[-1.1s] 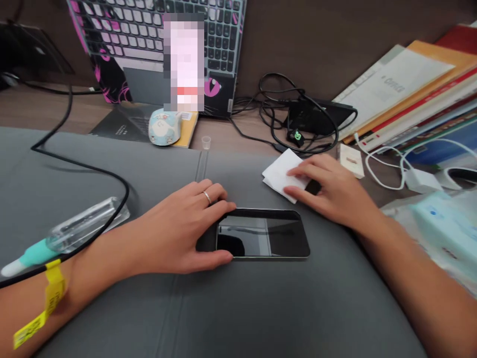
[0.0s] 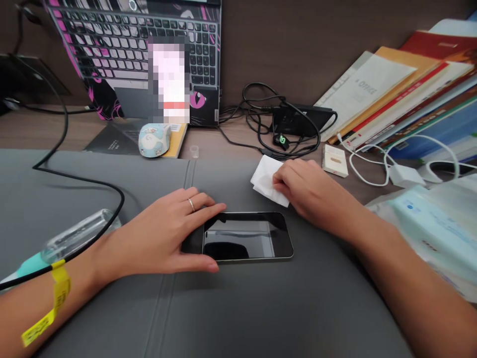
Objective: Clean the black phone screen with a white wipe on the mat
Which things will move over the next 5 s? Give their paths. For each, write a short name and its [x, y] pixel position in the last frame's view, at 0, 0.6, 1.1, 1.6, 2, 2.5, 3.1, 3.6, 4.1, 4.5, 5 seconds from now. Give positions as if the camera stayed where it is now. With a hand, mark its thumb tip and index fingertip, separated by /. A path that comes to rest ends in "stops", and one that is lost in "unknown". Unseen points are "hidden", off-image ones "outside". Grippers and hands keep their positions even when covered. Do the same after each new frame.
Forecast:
white folded wipe: [270, 181] [247, 234] [231, 232] [215, 230] [226, 220] [230, 233] [226, 244] [227, 240] [249, 245] [265, 243] [278, 257]
left hand: [218, 264]/[228, 206] [220, 272]/[226, 210] [220, 272]/[202, 218] [212, 275]/[195, 228] [213, 273]/[187, 234] [216, 271]/[181, 237] [206, 207]/[201, 216] [230, 187]/[227, 189] [255, 248]/[264, 234] [271, 284]/[283, 248] [264, 292]/[297, 255]
right hand: [279, 183]/[280, 189] [240, 238]/[254, 247] [229, 231]/[237, 242] [217, 227]/[220, 235] [229, 213]/[235, 225] [230, 230]/[234, 246] [220, 243]/[227, 251] [232, 245]/[241, 247] [279, 184]/[271, 190] stops

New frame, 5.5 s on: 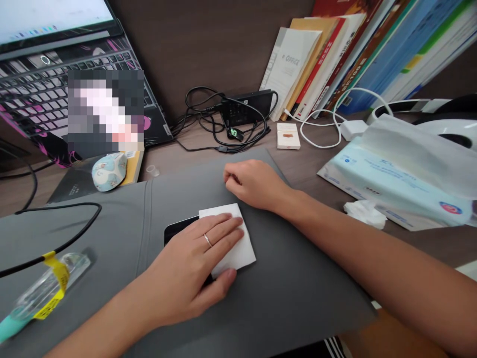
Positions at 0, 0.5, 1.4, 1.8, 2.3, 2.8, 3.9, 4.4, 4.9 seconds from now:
white folded wipe: [228, 240] [230, 238] [230, 247] [233, 258] [233, 248] [225, 236] [197, 222] [199, 220] [216, 215]
left hand: [232, 270]/[246, 235] [222, 250]/[237, 227] [224, 247]/[238, 230] [220, 244]/[236, 231] [214, 238]/[224, 234] [209, 241]/[211, 226] [196, 232]/[183, 223] [200, 230]/[183, 238] [215, 228]/[205, 214]
right hand: [231, 178]/[228, 184] [236, 208]/[230, 204] [243, 249]/[235, 204] [244, 243]/[237, 204] [243, 236]/[238, 205] [240, 234]/[236, 204] [237, 241]/[231, 205] [233, 229]/[232, 207] [214, 211]/[233, 201]

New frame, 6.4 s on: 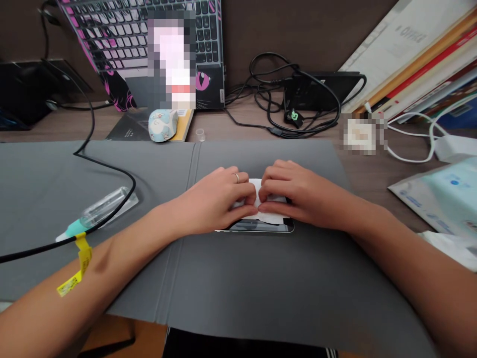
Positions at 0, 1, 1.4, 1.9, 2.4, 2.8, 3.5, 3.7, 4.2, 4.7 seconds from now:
white folded wipe: [259, 202] [257, 197] [256, 207] [255, 205] [227, 216] [259, 218] [283, 217] [265, 203] [261, 201] [237, 200]
left hand: [256, 209]/[247, 209] [255, 204]/[246, 205] [253, 214]/[247, 216] [250, 210]/[241, 212] [222, 218]/[220, 216] [256, 247]/[244, 239] [216, 240]/[218, 185] [212, 228]/[215, 181] [212, 227]/[212, 175] [211, 228]/[214, 176]
right hand: [259, 209]/[265, 206] [258, 199]/[266, 199] [252, 215]/[261, 212] [255, 211]/[266, 208] [221, 215]/[231, 216] [266, 218]/[272, 219] [268, 283]/[257, 216] [252, 273]/[240, 202] [257, 275]/[237, 207] [241, 254]/[219, 214]

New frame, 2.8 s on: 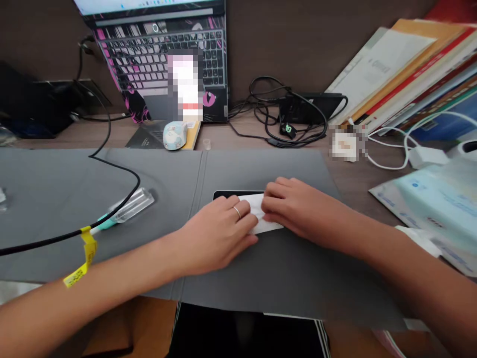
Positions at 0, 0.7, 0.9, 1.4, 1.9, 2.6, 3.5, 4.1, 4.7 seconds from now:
white folded wipe: [258, 214] [277, 212] [263, 201] [259, 200] [240, 199] [242, 205] [235, 208] [244, 210] [230, 207]
left hand: [255, 237]/[246, 232] [223, 232]/[224, 186] [219, 223]/[222, 183] [218, 222]/[220, 178] [218, 222]/[221, 179] [217, 220]/[221, 180] [218, 219]/[222, 183] [206, 221]/[223, 188] [223, 230]/[220, 184]
right hand: [264, 214]/[269, 215] [265, 267]/[256, 210] [252, 260]/[243, 200] [257, 261]/[240, 204] [243, 241]/[225, 211] [235, 236]/[225, 216] [233, 230]/[223, 216] [243, 227]/[230, 215] [234, 242]/[218, 209]

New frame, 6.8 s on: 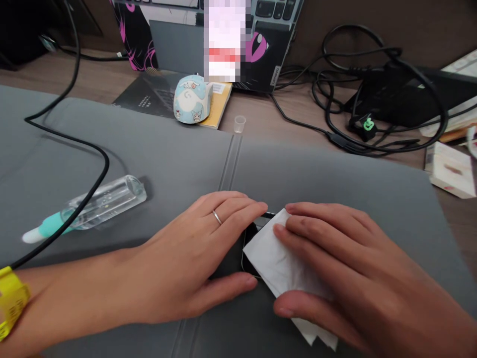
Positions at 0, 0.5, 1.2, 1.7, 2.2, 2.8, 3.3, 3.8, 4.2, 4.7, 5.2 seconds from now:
white folded wipe: [291, 271] [277, 282] [266, 292] [263, 289] [260, 291] [255, 276] [265, 269] [263, 269] [264, 270] [264, 289] [259, 273]
left hand: [257, 284]/[273, 210] [259, 292]/[275, 210] [257, 283]/[268, 209] [258, 283]/[268, 209] [259, 283]/[269, 211] [259, 279]/[271, 210] [253, 272]/[271, 211] [256, 274]/[279, 208] [256, 273]/[272, 206] [260, 280]/[274, 208] [260, 282]/[270, 210]
right hand: [277, 300]/[279, 238] outside/[260, 259] [268, 336]/[261, 285] [270, 291]/[256, 281] [273, 290]/[257, 282] [269, 279]/[252, 255] [263, 281]/[249, 243] [267, 292]/[255, 243] [266, 302]/[255, 235] [286, 326]/[263, 270] [270, 314]/[255, 234]

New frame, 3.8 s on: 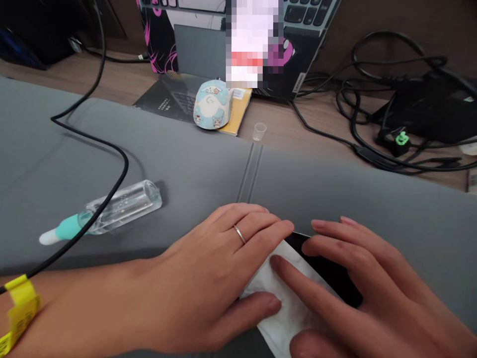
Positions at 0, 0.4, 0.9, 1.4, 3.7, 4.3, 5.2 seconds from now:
white folded wipe: [288, 298] [290, 300] [292, 326] [284, 304] hidden [393, 318] [406, 311]
left hand: [282, 305]/[310, 231] [281, 304]/[302, 228] [286, 314]/[304, 230] [285, 315]/[298, 231] [270, 306]/[306, 238] [269, 294]/[307, 229] outside/[287, 182]
right hand: [293, 328]/[277, 265] [292, 340]/[277, 257] outside/[288, 299] [298, 357]/[278, 256] unknown

